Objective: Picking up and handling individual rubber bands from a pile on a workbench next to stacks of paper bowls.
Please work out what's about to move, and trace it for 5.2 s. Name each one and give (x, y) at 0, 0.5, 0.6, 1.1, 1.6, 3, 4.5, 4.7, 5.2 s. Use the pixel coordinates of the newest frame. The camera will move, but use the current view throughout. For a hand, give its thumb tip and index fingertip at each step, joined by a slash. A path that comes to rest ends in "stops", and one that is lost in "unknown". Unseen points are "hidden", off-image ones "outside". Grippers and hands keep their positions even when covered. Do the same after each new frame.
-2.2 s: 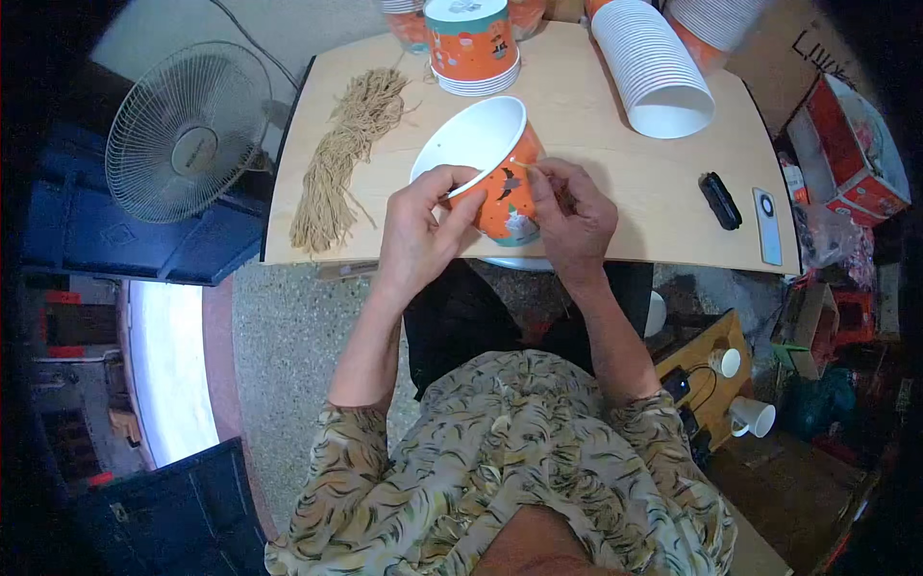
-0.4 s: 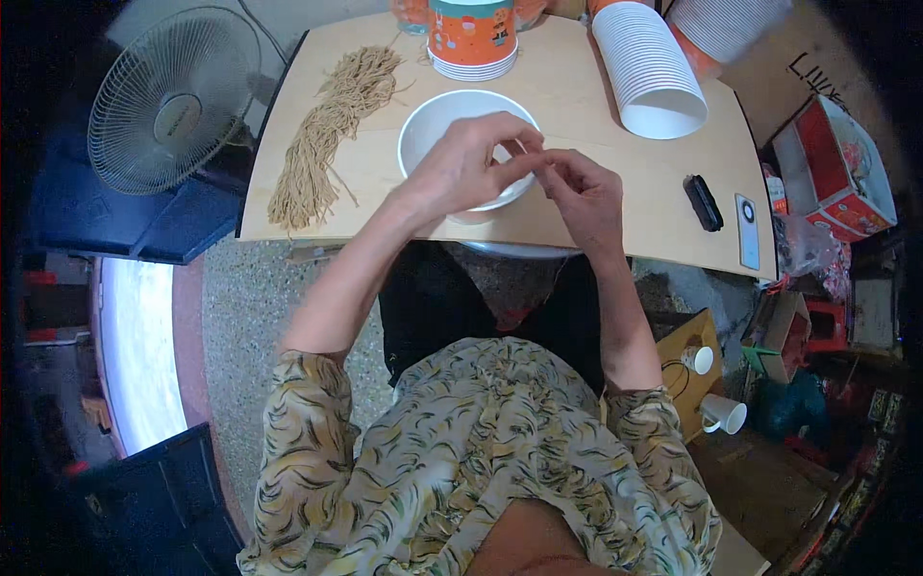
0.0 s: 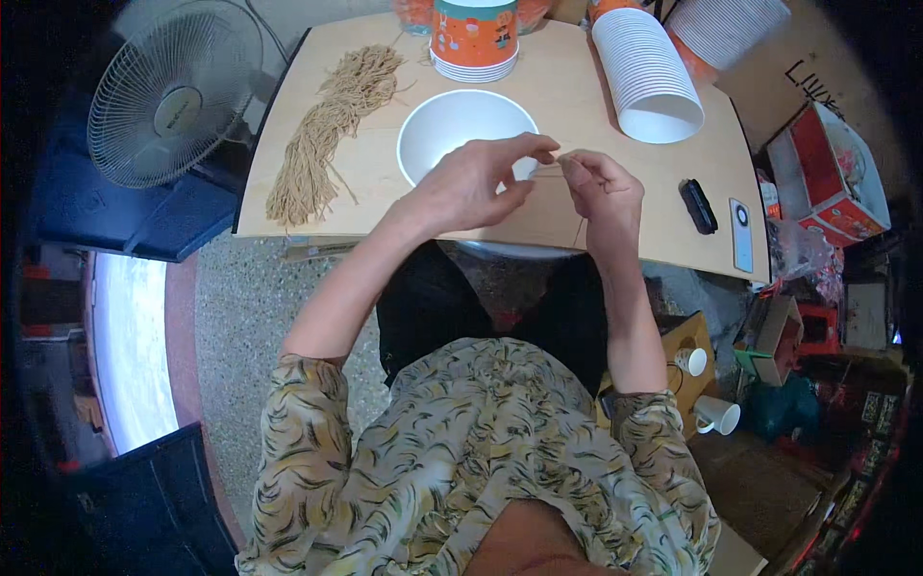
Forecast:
left hand: (523, 189)/(548, 148) (542, 143)/(546, 144) (546, 135)/(549, 146) (564, 152)/(561, 161) (543, 154)/(550, 160) (534, 162)/(542, 156) (538, 161)/(541, 154) stops
right hand: (566, 164)/(560, 160) (563, 138)/(558, 137) (568, 153)/(568, 139) (587, 169)/(578, 136) (588, 161)/(585, 156) (570, 148)/(572, 140) (560, 164)/(559, 160) stops

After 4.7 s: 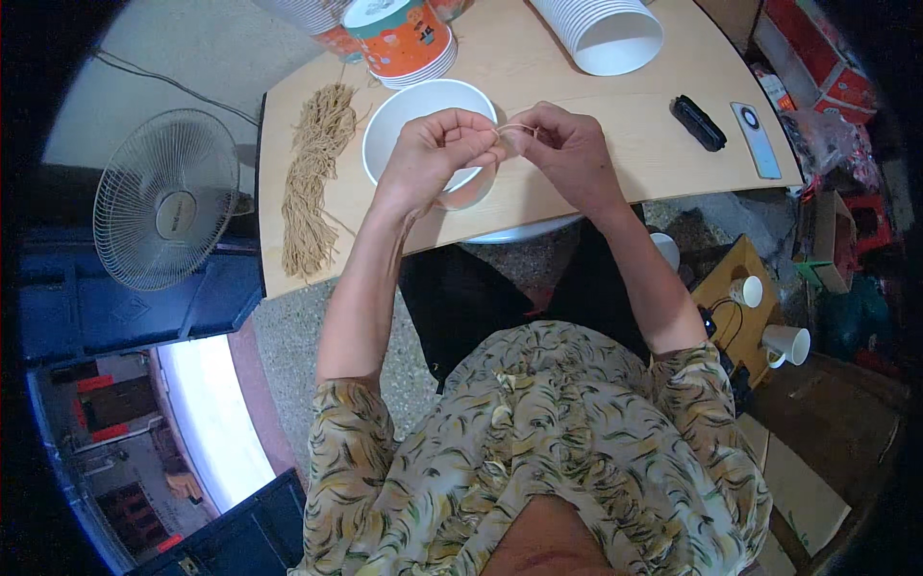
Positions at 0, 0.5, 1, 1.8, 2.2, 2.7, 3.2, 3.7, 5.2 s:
single tan twine string: (511, 127) (514, 125) (510, 126) (513, 139) (527, 144) (531, 139) (513, 133) (509, 136) (516, 144)

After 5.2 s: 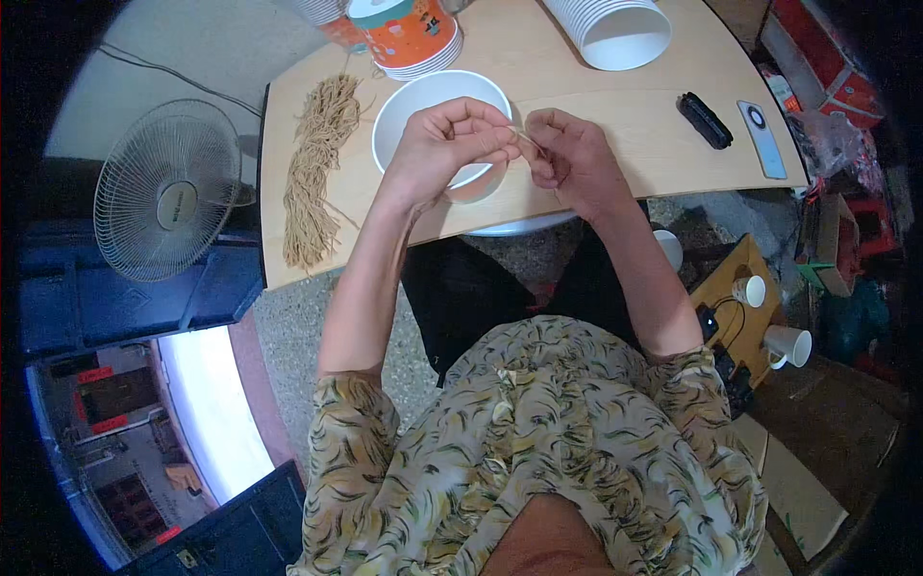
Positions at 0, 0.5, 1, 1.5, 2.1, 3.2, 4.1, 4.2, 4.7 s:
single tan twine string: (522, 135) (520, 133) (515, 130) (520, 128) (523, 122) (567, 161) (533, 113) (526, 110) (535, 230)
left hand: (504, 132)/(506, 125) (505, 134)/(507, 126) (504, 132)/(506, 126) (507, 132)/(509, 126) (503, 139)/(512, 111) (514, 166)/(515, 152) (549, 164)/(548, 143) (554, 187)/(558, 173) (503, 271)/(506, 266)
right hand: (533, 127)/(523, 129) (529, 126)/(519, 132) (529, 123)/(517, 126) (531, 123)/(519, 121) (538, 118)/(526, 119) (657, 178)/(658, 183) (631, 122)/(571, 91) (619, 128)/(570, 99) (581, 149)/(586, 116)

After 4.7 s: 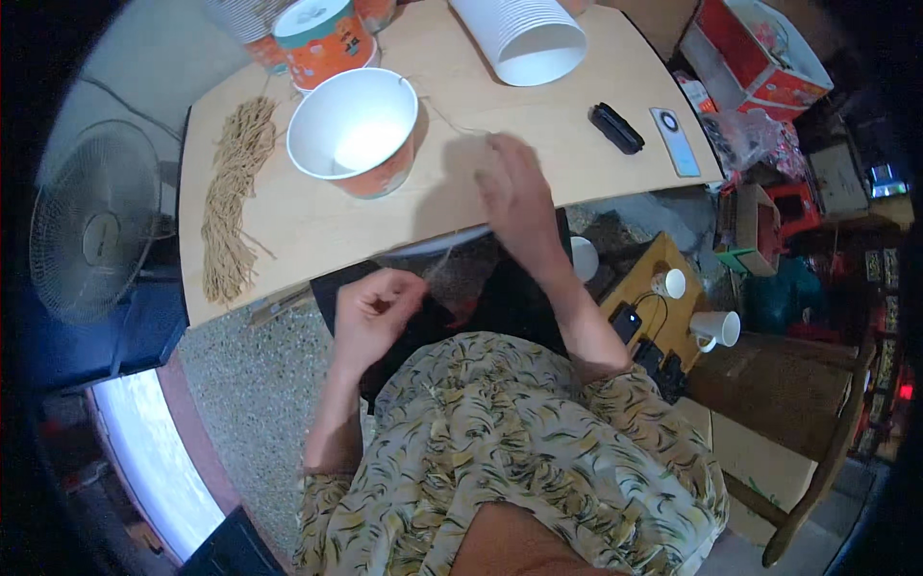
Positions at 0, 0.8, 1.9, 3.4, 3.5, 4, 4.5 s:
orange paper bowl with white interior: (358, 134) (358, 134) (328, 148) (306, 165) (307, 165) (308, 165) (323, 166)
single tan twine string: (448, 248) (424, 277) (353, 130) (335, 168) (335, 168) (336, 161) (337, 141)
left hand: (420, 291)/(423, 286) (419, 286)/(423, 284) (315, 158)/(316, 150) (306, 175)/(311, 155) (309, 172)/(315, 149) (325, 180)/(331, 153) (344, 204)/(344, 195)
right hand: (493, 165)/(497, 133) (427, 288)/(428, 271) (359, 141)/(368, 134) (347, 181)/(354, 173) (347, 179)/(355, 173) (349, 175)/(357, 171) (372, 178)/(374, 161)

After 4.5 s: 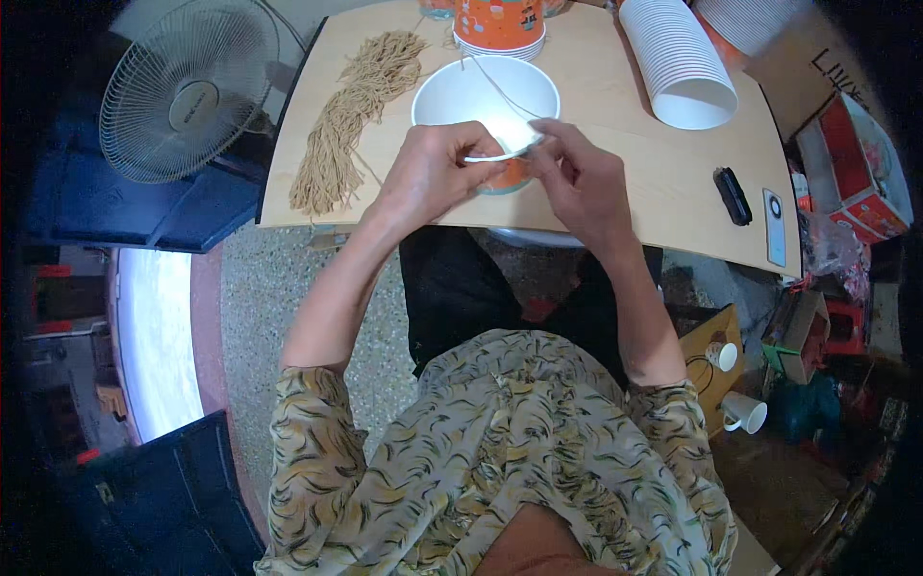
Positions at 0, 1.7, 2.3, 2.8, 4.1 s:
orange paper bowl with white interior: (487, 121) (510, 123) (526, 146) (539, 131) (539, 131)
single tan twine string: (512, 104) (529, 76) (533, 148) (553, 142) (519, 141)
left hand: (495, 166)/(496, 157) (507, 114)/(517, 115) (525, 153)/(534, 159) (544, 162)/(552, 162) (505, 139)/(515, 131)
right hand: (537, 153)/(543, 138) (533, 155)/(525, 142) (553, 86)/(548, 81) (569, 155)/(572, 147) (548, 113)/(546, 118)

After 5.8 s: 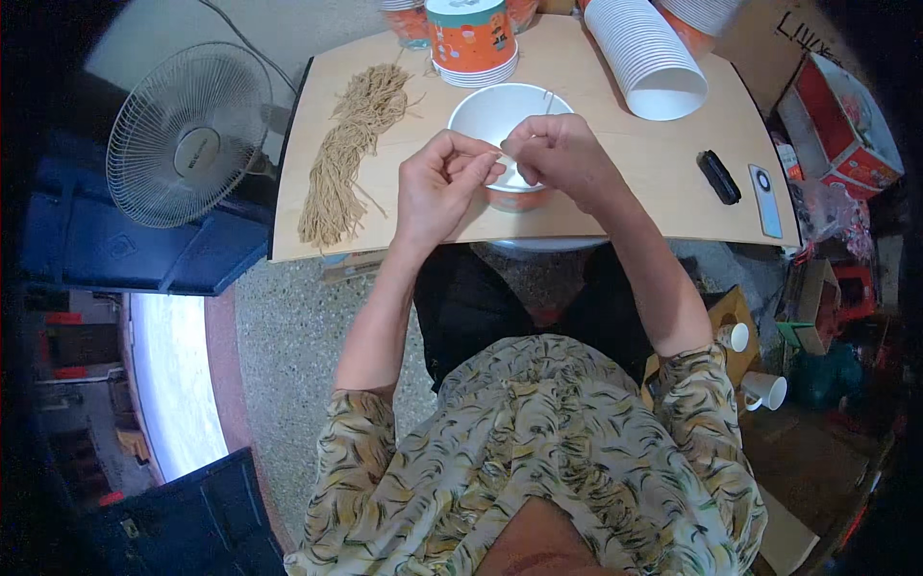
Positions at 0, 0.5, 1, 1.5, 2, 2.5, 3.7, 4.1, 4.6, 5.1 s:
single tan twine string: (503, 154) (504, 151) (507, 155) (507, 154) (505, 153) (502, 156) (506, 162) (505, 150) (531, 143) (521, 162)
left hand: (490, 158)/(488, 151) (490, 157)/(492, 149) (498, 163)/(500, 155) (491, 157)/(498, 153) (492, 155)/(495, 153) (499, 161)/(500, 155) (493, 168)/(497, 171) (496, 162)/(501, 161) (502, 161)/(509, 159) (499, 165)/(503, 166)
right hand: (514, 153)/(510, 156) (515, 165)/(514, 151) (514, 163)/(517, 158) (516, 157)/(516, 158) (514, 158)/(515, 159) (507, 160)/(510, 161) (510, 139)/(509, 147) (512, 142)/(513, 141) (576, 134)/(568, 131) (534, 168)/(538, 151)

